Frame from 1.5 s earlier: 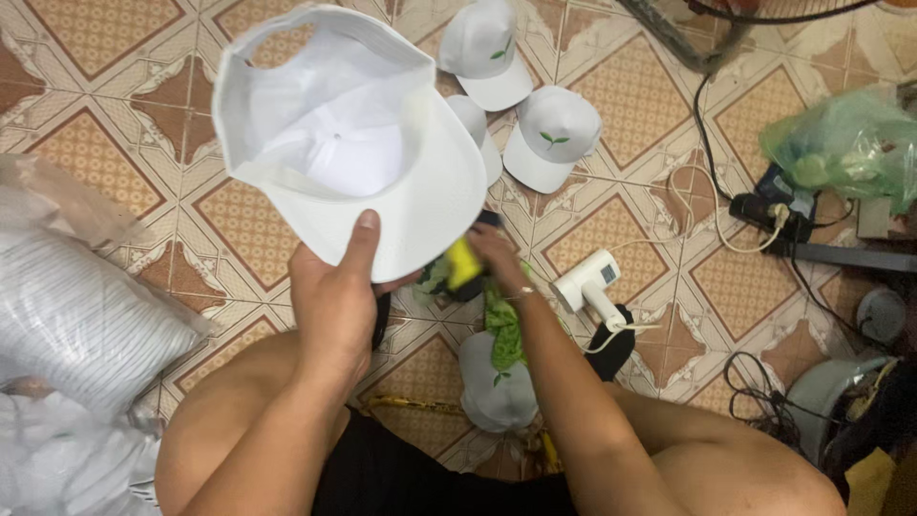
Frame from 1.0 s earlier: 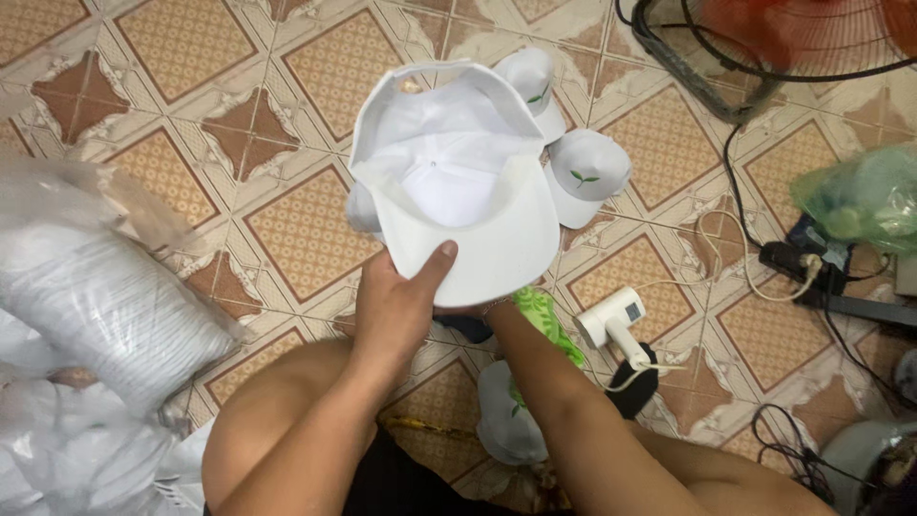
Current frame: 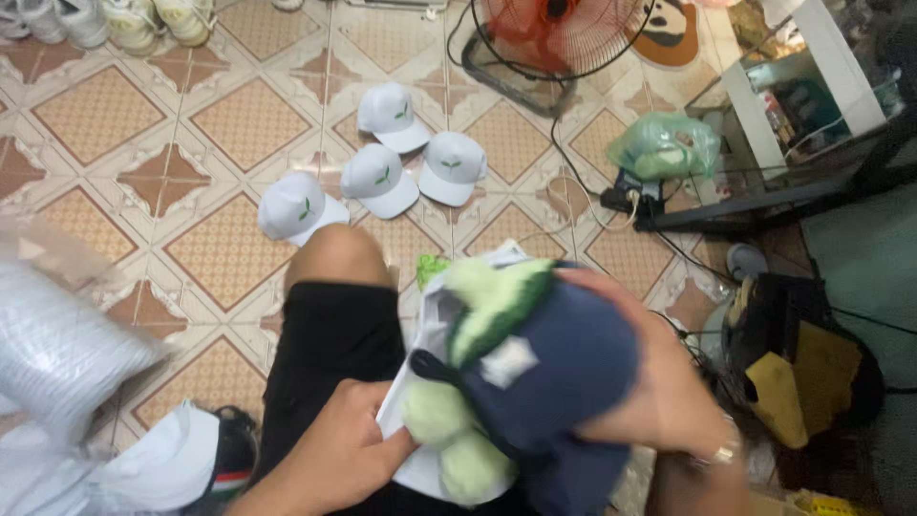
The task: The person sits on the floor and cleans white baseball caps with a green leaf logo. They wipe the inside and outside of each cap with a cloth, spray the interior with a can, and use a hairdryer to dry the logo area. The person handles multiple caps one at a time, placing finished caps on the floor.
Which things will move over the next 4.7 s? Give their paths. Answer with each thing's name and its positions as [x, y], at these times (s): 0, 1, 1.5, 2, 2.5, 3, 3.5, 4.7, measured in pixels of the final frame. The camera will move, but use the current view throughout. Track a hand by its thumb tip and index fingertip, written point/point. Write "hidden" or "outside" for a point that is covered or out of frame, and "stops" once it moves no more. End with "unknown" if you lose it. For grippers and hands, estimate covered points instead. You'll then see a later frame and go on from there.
white cap with green leaf logo: [430, 337] [416, 413] [410, 415] [408, 406] [414, 399] [410, 403] [411, 398] [337, 194]
watermelon plush bundle with navy padding: [523, 380] [469, 347] [465, 343] [466, 327] [476, 333] [465, 355] [473, 343] [375, 174]
green patterned cloth: [431, 269] [431, 269] [431, 269] [431, 269] [431, 269] [431, 269] [431, 269] [448, 283]
left hand: [423, 422]/[435, 409] [421, 431]/[412, 429] [405, 406]/[410, 406] [421, 437]/[420, 436] [419, 429]/[423, 426] [407, 406]/[397, 369] [405, 412]/[403, 366] [327, 180]/[329, 179]
right hand: [560, 420]/[561, 265] [436, 388]/[436, 384] [494, 418]/[520, 381] [445, 393]/[449, 395] [489, 426]/[457, 414] [460, 397]/[466, 348] [424, 362]/[422, 356] [426, 308]/[434, 303]

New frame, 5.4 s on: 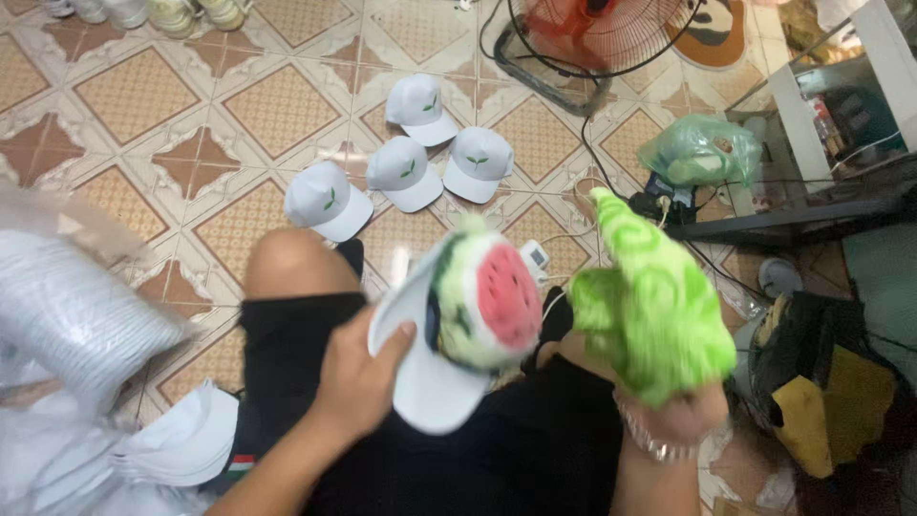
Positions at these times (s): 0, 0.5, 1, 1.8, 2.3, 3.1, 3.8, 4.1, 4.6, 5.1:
white cap with green leaf logo: [418, 337] [406, 467] [419, 438] [428, 430] [430, 430] [431, 416] [425, 420] [432, 441] [458, 390] [472, 384]
watermelon plush bundle with navy padding: [487, 304] [490, 342] [498, 349] [493, 337] [506, 338] [514, 379] [504, 380] [537, 444] [517, 473] hidden
green patterned cloth: [652, 308] [482, 417] [505, 391] [515, 375] [504, 373] [474, 398] [458, 377] [471, 432] [482, 408] hidden
left hand: [408, 329]/[413, 311] [407, 429]/[425, 400] [417, 432]/[426, 383] [417, 433]/[426, 373] [439, 462]/[432, 391] [448, 457]/[442, 473] [426, 469]/[423, 479] [396, 467]/[421, 437] [420, 429]/[395, 386] [405, 399]/[427, 369]
right hand: [670, 336]/[634, 283] [453, 457]/[426, 405] [448, 418]/[448, 397] [444, 416]/[443, 390] [478, 451]/[458, 445] [490, 493]/[490, 460] [451, 442]/[449, 440] [557, 435]/[576, 354] [543, 449]/[573, 382] outside

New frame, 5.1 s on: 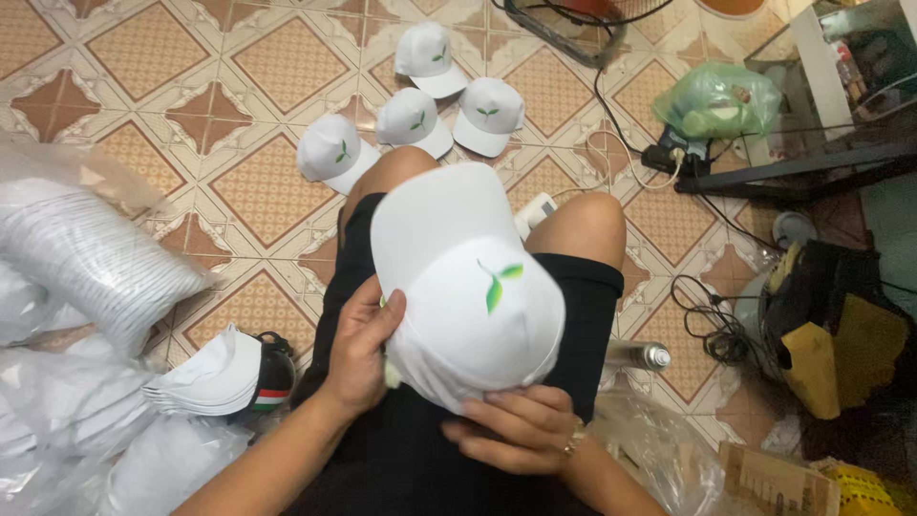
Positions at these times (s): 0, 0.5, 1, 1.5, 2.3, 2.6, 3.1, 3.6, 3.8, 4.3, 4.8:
white cap with green leaf logo: [466, 287] [456, 347] [468, 338] [466, 325] [466, 326] [463, 347] [463, 388] [519, 324] [473, 287] [483, 267] [490, 283]
watermelon plush bundle with navy padding: hidden hidden hidden hidden hidden hidden hidden [519, 409] [477, 362] [443, 356] [474, 363]
green patterned cloth: hidden hidden hidden hidden hidden hidden hidden hidden [505, 282] [485, 284] [489, 306]
left hand: [399, 300]/[420, 276] [390, 300]/[421, 300] [409, 272]/[447, 291] [410, 266]/[448, 287] [423, 254]/[459, 271] [414, 271]/[441, 273] [421, 309]/[436, 315] [466, 374]/[468, 278] [462, 320]/[470, 256] [450, 249]/[449, 278] [445, 269]/[463, 277]
right hand: [468, 424]/[467, 412] [532, 318]/[505, 296] [541, 325]/[503, 328] [583, 348]/[523, 312] [557, 317]/[505, 309] [577, 356]/[525, 320] [539, 400]/[512, 368] [542, 334]/[534, 331] [486, 341]/[481, 310] [417, 383]/[442, 323] [554, 302]/[573, 286]

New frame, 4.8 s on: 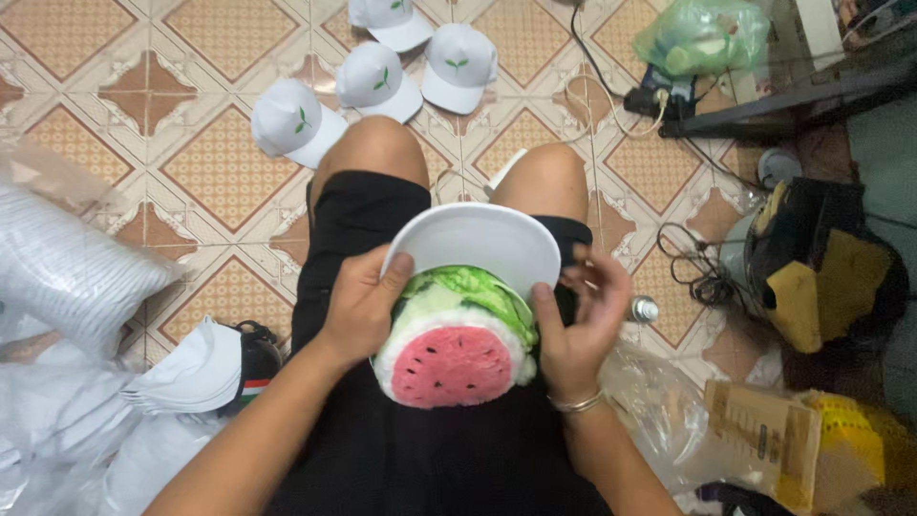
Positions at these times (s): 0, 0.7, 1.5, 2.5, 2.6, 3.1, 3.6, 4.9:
white cap with green leaf logo: [466, 265] [456, 262] [496, 322] [335, 55] [336, 29] [350, 31] [351, 13] outside
green patterned cloth: [466, 290] [431, 277] hidden hidden hidden hidden hidden hidden
white hairdryer-style handheld steamer: [506, 169] [506, 169] [506, 169] [506, 169] [506, 169] [497, 178] [501, 117] [501, 38]
left hand: [415, 254]/[437, 260] [501, 323]/[486, 313] [415, 340]/[454, 326] [298, 94]/[311, 48] [289, 54]/[308, 19] [319, 47]/[323, 30] [320, 41]/[328, 18] [339, 43]/[357, 8]
right hand: [534, 283]/[553, 263] [518, 294]/[518, 276] [536, 339]/[559, 326] [501, 177]/[515, 136] [489, 202]/[496, 174] [498, 196]/[509, 201] [516, 144]/[520, 159] [472, 104]/[485, 112]

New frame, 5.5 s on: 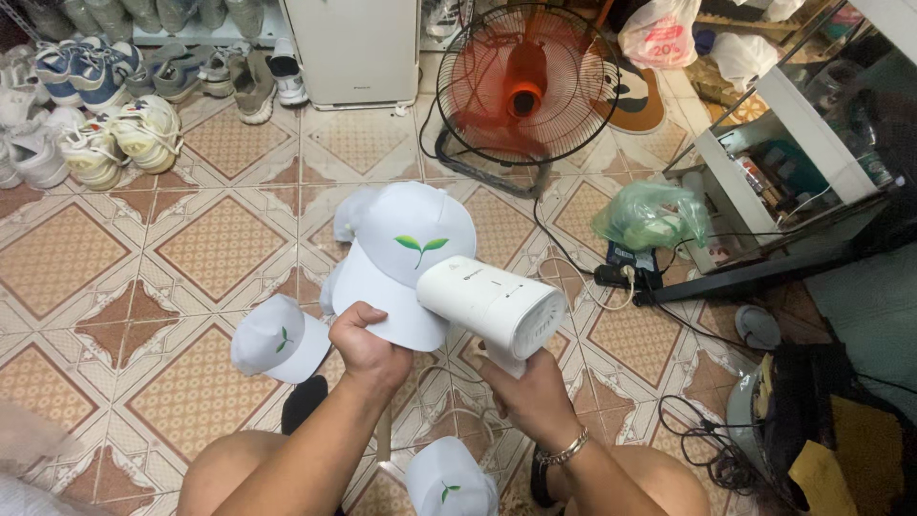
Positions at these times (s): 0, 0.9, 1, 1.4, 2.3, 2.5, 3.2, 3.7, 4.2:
white hairdryer-style handheld steamer: [491, 308] [501, 288] [519, 275] [513, 282] [493, 296] [518, 277] [511, 291] [545, 273] [533, 266]
left hand: [376, 311]/[389, 265] [366, 313]/[382, 264] [366, 313]/[381, 263] [365, 313]/[379, 263] [364, 311]/[379, 263] [365, 313]/[380, 265] [372, 314]/[389, 270] [384, 315]/[397, 291] [364, 319]/[380, 261]
right hand: [482, 357]/[492, 348] [479, 343]/[484, 342] [488, 334]/[495, 336] [488, 340]/[495, 337] [481, 347]/[491, 346] [490, 333]/[500, 337] [486, 346]/[497, 346] [524, 330]/[532, 328] [527, 332]/[533, 314]

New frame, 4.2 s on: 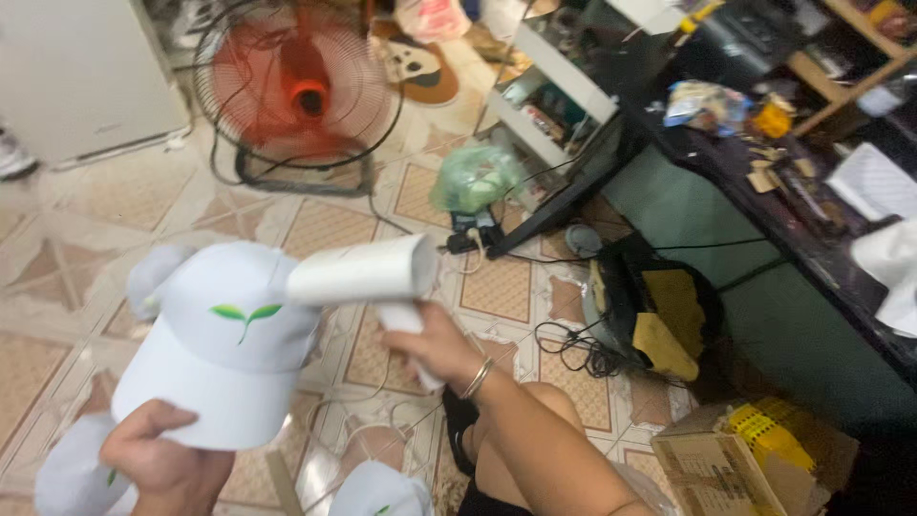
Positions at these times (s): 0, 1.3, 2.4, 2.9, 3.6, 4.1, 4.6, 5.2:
white cap with green leaf logo: [222, 344] [225, 342] [213, 349] [271, 336] [304, 326] [307, 332] [211, 301] [205, 310]
white hairdryer-style handheld steamer: [365, 274] [378, 284] [359, 308] [441, 228] [416, 241] [414, 242] [413, 245] [360, 296]
left hand: [179, 413]/[184, 334] [188, 414]/[207, 364] [178, 415]/[199, 345] [181, 393]/[229, 331] [280, 394]/[295, 346] [305, 412]/[324, 367] [273, 385]/[281, 369] [261, 386]/[272, 368]
right hand: [378, 343]/[382, 320] [395, 346]/[397, 336] [372, 362]/[380, 341] [397, 292]/[400, 280] [378, 297]/[380, 279] [384, 296]/[375, 281] [381, 304]/[387, 302] [360, 363]/[370, 347]

